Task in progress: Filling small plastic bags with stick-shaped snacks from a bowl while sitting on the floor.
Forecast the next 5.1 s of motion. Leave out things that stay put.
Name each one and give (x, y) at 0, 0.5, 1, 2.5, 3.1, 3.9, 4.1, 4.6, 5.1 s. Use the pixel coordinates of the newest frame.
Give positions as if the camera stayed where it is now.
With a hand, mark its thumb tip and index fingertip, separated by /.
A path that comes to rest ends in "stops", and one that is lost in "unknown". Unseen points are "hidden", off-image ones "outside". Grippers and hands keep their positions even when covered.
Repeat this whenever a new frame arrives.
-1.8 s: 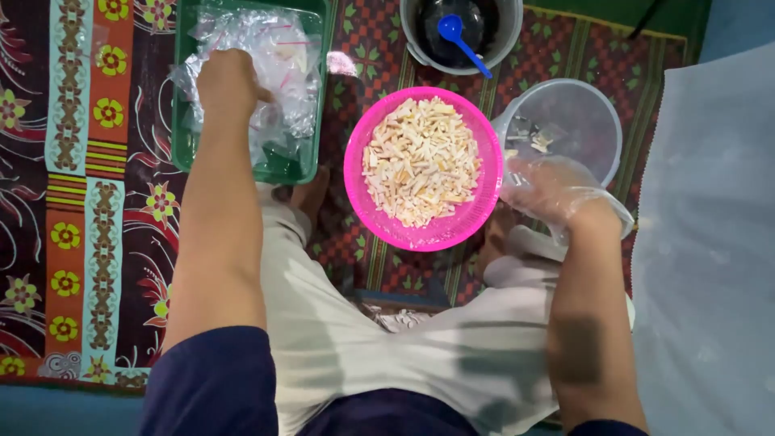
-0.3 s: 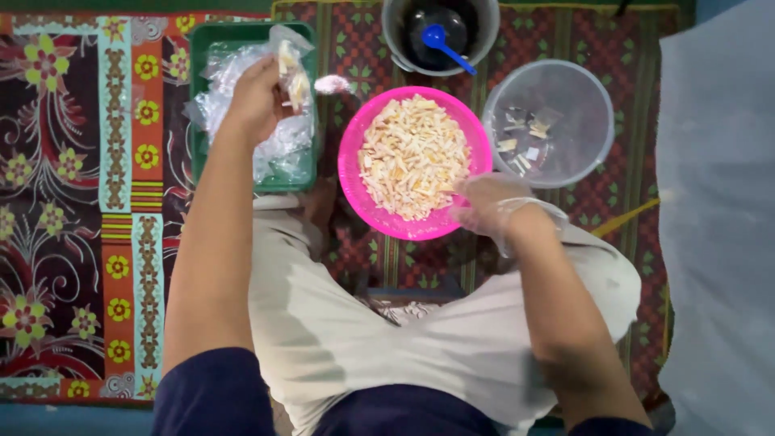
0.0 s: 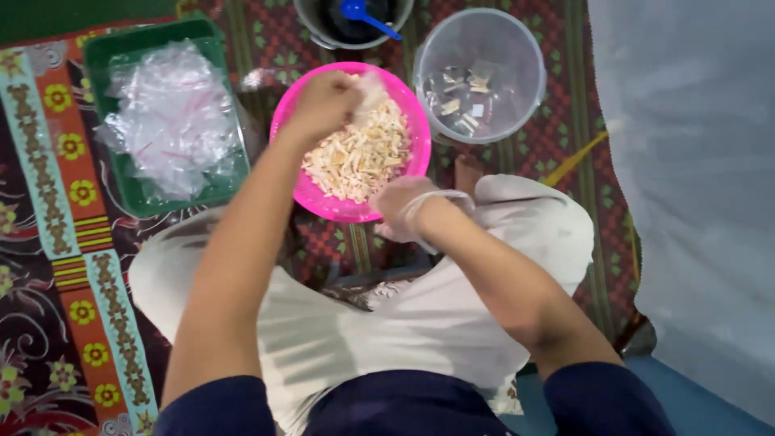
small clear bag of snack sticks: (367, 94) (462, 116) (462, 116) hidden hidden hidden hidden hidden hidden
small clear zip bag: hidden hidden hidden (391, 132) (386, 154) (387, 150) (377, 144) (380, 144) (339, 113)
left hand: (357, 95)/(360, 98) (213, 103)/(205, 91) (199, 137)/(202, 132) (378, 147)/(369, 109) (368, 159)/(372, 163) (379, 150)/(378, 152) (366, 147)/(361, 142) (365, 152)/(367, 152) (340, 122)/(335, 122)
right hand: (385, 229)/(393, 213) (388, 225)/(392, 203) (387, 215)/(392, 198) (406, 139)/(401, 125) (390, 145)/(390, 123) (381, 140)/(389, 130) (381, 144)/(385, 133) (403, 145)/(398, 137) (397, 132)/(404, 143)

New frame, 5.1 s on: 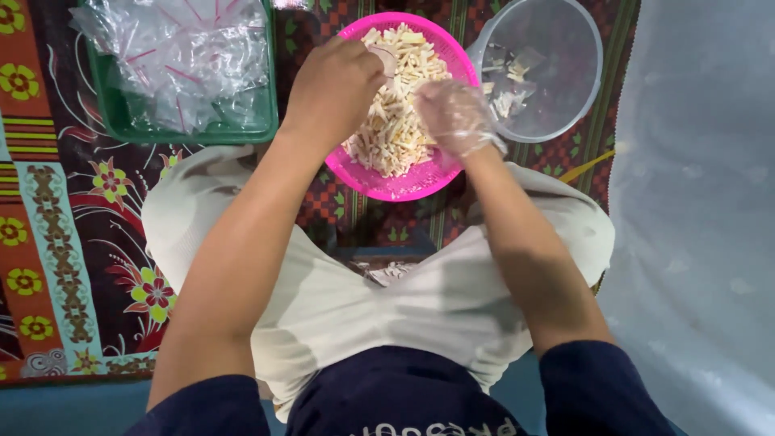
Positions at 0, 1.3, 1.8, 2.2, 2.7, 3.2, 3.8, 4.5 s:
small clear zip bag: (383, 63) (359, 76) (392, 97) (379, 88) (372, 82) (364, 76) (398, 100) (382, 91)
left hand: (382, 74)/(374, 72) (346, 87)/(348, 73) (366, 110)/(372, 101) (359, 103)/(368, 96) (364, 96)/(364, 97) (346, 87)/(354, 81) (372, 106)/(375, 106) (370, 98)/(369, 100)
right hand: (426, 98)/(430, 112) (393, 102)/(401, 96) (408, 98)/(408, 95) (428, 96)/(432, 110) (406, 110)/(418, 112) (417, 98)/(415, 104) (409, 104)/(404, 89) (411, 125)/(412, 126)

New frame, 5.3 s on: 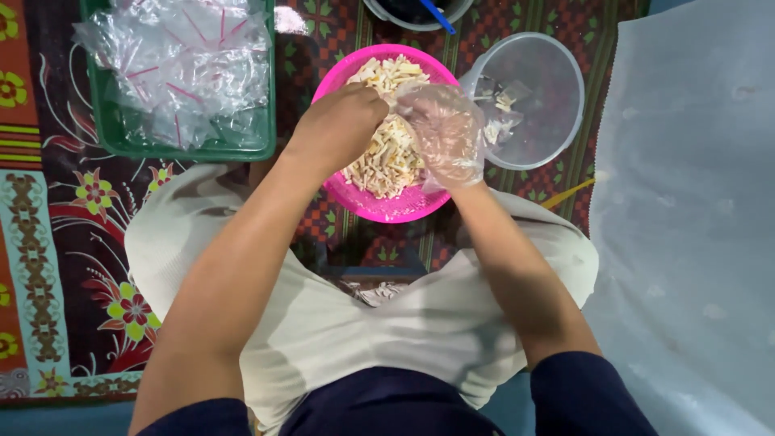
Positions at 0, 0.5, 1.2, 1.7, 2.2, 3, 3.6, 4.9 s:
small clear zip bag: (397, 107) (397, 134) (401, 144) (401, 148) (509, 104) hidden hidden hidden
small clear zip bag: hidden hidden hidden hidden hidden hidden (344, 76) (413, 128)
left hand: (368, 120)/(372, 120) (401, 136)/(400, 130) (392, 135)/(396, 130) (393, 144)/(391, 140) (338, 95)/(335, 73) (214, 122)/(215, 92) (312, 62)/(307, 44) (393, 118)/(403, 115)
right hand: (405, 119)/(402, 104) (390, 145)/(394, 118) (412, 144)/(415, 127) (407, 154)/(407, 136) (528, 98)/(529, 94) (496, 110)/(499, 104) (450, 135)/(464, 92) (440, 120)/(444, 116)

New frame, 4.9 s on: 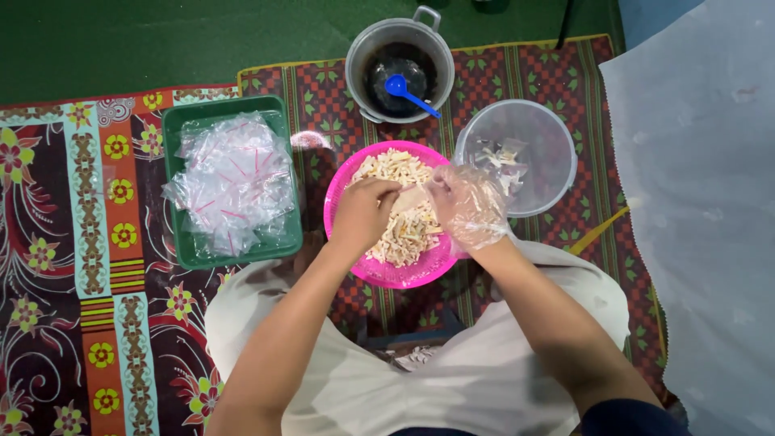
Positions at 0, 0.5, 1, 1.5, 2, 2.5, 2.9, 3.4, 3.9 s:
small clear zip bag: (412, 197) (408, 192) (414, 209) (419, 213) (410, 186) (418, 202) (374, 167) (368, 171) (373, 175)
left hand: (394, 194)/(402, 190) (409, 210)/(403, 206) (398, 209)/(410, 206) (403, 212)/(408, 209) (398, 194)/(395, 190) (403, 208)/(402, 204) (366, 172)/(367, 169) (359, 176)/(360, 172) (369, 177)/(364, 167)
right hand: (431, 187)/(436, 183) (413, 201)/(416, 194) (421, 204)/(430, 202) (432, 203)/(431, 197) (430, 189)/(435, 174) (436, 195)/(429, 184) (447, 188)/(446, 185) (410, 194)/(412, 189) (407, 176)/(405, 174)

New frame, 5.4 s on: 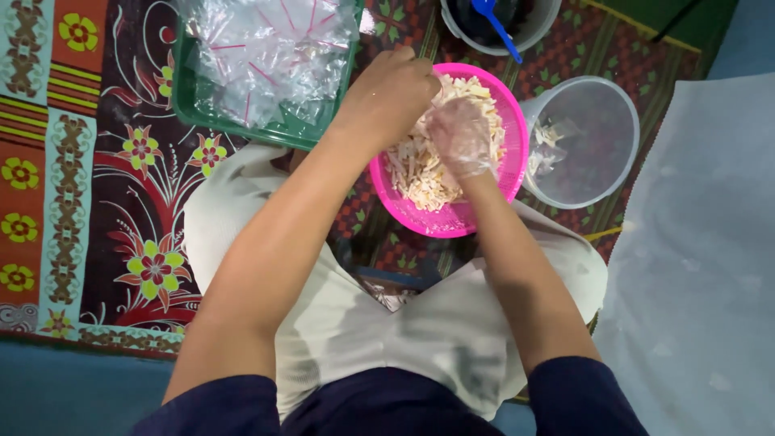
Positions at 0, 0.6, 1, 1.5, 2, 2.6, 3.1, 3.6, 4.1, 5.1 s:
small clear zip bag: (437, 92) (452, 92) (435, 93) (433, 97) (444, 94) (450, 104) (453, 129) (462, 136) (455, 145) hidden
left hand: (418, 94)/(424, 96) (431, 108)/(432, 110) (412, 101)/(410, 103) (408, 100)/(410, 102) (423, 107)/(420, 99) (427, 115)/(421, 119) (458, 136)/(459, 128) (456, 135)/(464, 126) (454, 138)/(456, 130) (256, 84)/(259, 59)
right hand: (431, 123)/(434, 120) (483, 91)/(503, 79) (478, 100)/(474, 90) (432, 131)/(439, 138) (466, 101)/(465, 86) (463, 116)/(466, 95) (455, 138)/(456, 121) (468, 144)/(475, 127) (460, 150)/(465, 134) (551, 140)/(552, 130)

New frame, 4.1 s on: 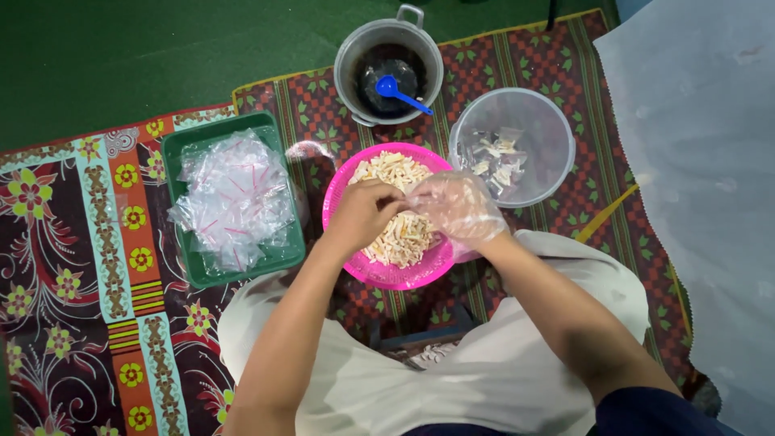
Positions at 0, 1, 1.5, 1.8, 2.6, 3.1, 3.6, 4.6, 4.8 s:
small clear zip bag: hidden hidden hidden (292, 170) (418, 179) (411, 195) (415, 209) (412, 207) (424, 214)
left hand: (405, 206)/(403, 200) (280, 238)/(278, 221) (277, 230)/(281, 210) (293, 189)/(291, 176) (402, 198)/(377, 150) (396, 205)/(397, 188) (401, 208)/(404, 205) (401, 210)/(404, 206) (397, 222)/(411, 215)
right hand: (414, 212)/(411, 199) (477, 167)/(476, 159) (467, 176)/(474, 172) (459, 176)/(462, 170) (440, 169)/(451, 172) (431, 185)/(428, 169) (422, 197)/(419, 173) (418, 209)/(418, 201) (430, 209)/(428, 202)

